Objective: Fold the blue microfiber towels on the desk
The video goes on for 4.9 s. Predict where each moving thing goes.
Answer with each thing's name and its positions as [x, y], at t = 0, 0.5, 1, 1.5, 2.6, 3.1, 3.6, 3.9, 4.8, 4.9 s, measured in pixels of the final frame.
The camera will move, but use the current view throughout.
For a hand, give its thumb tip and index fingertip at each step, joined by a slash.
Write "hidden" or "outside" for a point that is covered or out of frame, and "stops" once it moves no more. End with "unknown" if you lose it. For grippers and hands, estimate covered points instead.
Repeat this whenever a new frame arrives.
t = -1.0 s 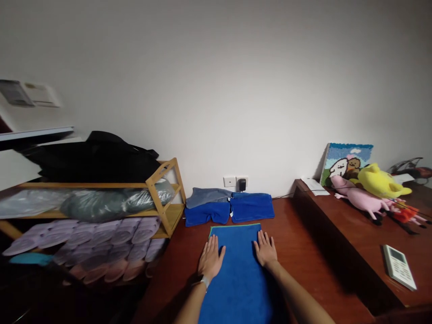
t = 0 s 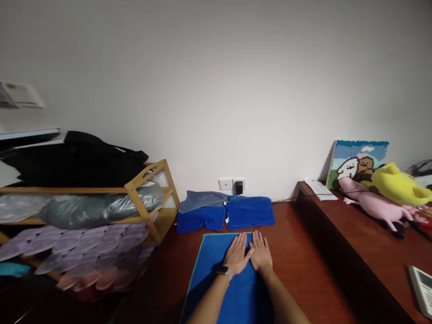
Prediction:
blue towel with green trim: [226, 281] [226, 281] [226, 281] [227, 302] [297, 295] [295, 261] stops
stack of blue towels: [250, 212] [250, 212] [250, 212] [250, 212] [250, 212] [250, 212] [248, 214] [249, 212] [247, 209] [240, 206]
left hand: [251, 248]/[248, 233] [213, 249]/[208, 235] [166, 297]/[165, 279] [164, 294]/[166, 279] [163, 291]/[165, 277] [164, 293]/[164, 279] [162, 296]/[163, 282] stops
right hand: [252, 244]/[253, 233] [251, 243]/[254, 232] [249, 246]/[253, 233] [222, 314]/[224, 288] [295, 304]/[291, 280] [277, 240]/[274, 223] [256, 214]/[250, 198] [258, 208]/[255, 201] [253, 215]/[250, 201] [246, 212]/[246, 195]

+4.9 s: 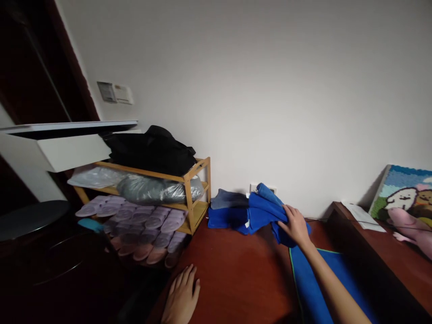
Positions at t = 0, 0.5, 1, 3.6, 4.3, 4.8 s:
blue towel with green trim: [331, 284] [331, 284] [337, 308] [307, 240] stops
stack of blue towels: [271, 212] [233, 209] stops
right hand: [280, 220]/[281, 203] [247, 223]/[243, 219] outside/[329, 308] [281, 244]/[285, 233] [327, 261]/[330, 252] [290, 263]/[290, 249]

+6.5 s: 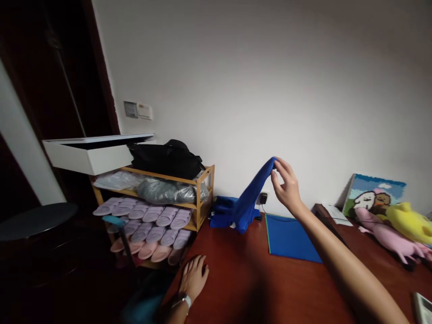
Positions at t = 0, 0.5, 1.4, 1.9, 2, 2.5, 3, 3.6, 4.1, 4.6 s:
royal blue towel with white tag: [251, 196] [276, 256] hidden [279, 293] [274, 301] [256, 302] [259, 304] [265, 304] [261, 300] [265, 297]
left hand: [204, 265]/[206, 256] [319, 281]/[305, 254] outside [213, 303]/[212, 285] [205, 311]/[205, 293] [185, 314]/[190, 299] [209, 273]/[211, 264] [210, 275]/[212, 262] [212, 262]/[213, 261] [222, 255]/[223, 245]
right hand: [274, 174]/[272, 159] [313, 201]/[316, 178] [431, 203]/[417, 196] [234, 260]/[226, 258] [242, 293]/[234, 286] [331, 318]/[328, 309] [314, 306]/[314, 299] [318, 283]/[318, 284] [316, 279]/[313, 277] [320, 272]/[319, 273]

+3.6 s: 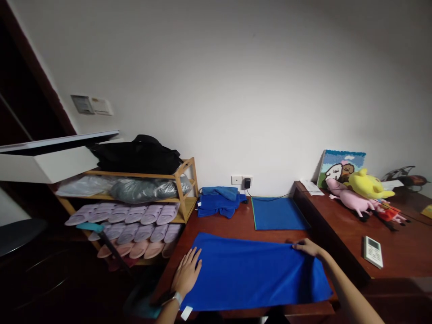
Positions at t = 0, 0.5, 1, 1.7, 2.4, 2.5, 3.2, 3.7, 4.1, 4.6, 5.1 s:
royal blue towel with white tag: [251, 273] [248, 270] [251, 265] stops
left hand: [199, 260]/[201, 249] [200, 248]/[201, 248] [210, 242]/[210, 232] [212, 240]/[212, 231] [207, 246]/[206, 237] [208, 242]/[207, 234] [209, 242]/[208, 231] stops
right hand: [294, 248]/[294, 248] [294, 245]/[292, 244] [297, 239]/[296, 240] [296, 249]/[296, 240] [264, 242]/[262, 233] [247, 241]/[246, 231] [294, 240]/[295, 232] [298, 240]/[300, 233] [251, 242]/[249, 231] [291, 240]/[292, 232] [299, 241]/[300, 234]

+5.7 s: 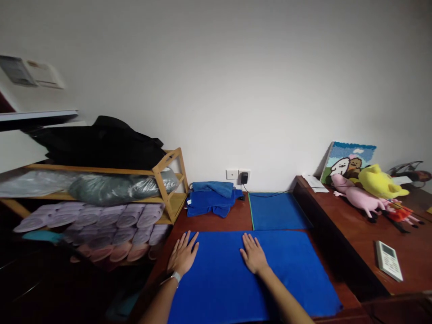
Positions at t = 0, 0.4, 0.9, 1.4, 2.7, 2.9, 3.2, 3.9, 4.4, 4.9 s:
left hand: [197, 243]/[197, 231] [197, 243]/[197, 231] [198, 256]/[199, 243] [194, 281]/[196, 262] [194, 250]/[193, 238] stops
right hand: [240, 249]/[241, 235] [298, 241]/[298, 233] [259, 253]/[258, 239] [238, 279]/[242, 259] [241, 249]/[242, 235] [251, 246]/[253, 233] [297, 238]/[298, 229] [230, 249]/[231, 234] [298, 243]/[302, 234] [301, 243]/[304, 234]

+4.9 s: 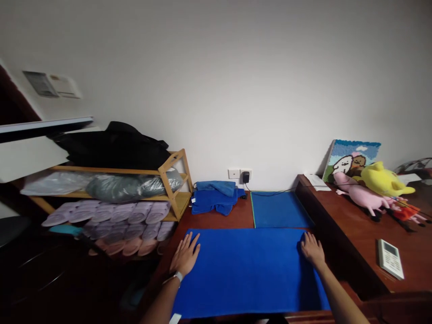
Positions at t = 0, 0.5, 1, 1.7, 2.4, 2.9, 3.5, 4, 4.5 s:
right hand: [303, 241]/[305, 233] [226, 244]/[227, 232] [293, 241]/[295, 232] [266, 237]/[265, 227] [300, 238]/[301, 229] [302, 237]/[302, 229] [261, 241]/[262, 230] [301, 238]/[299, 230] [233, 248]/[234, 235]

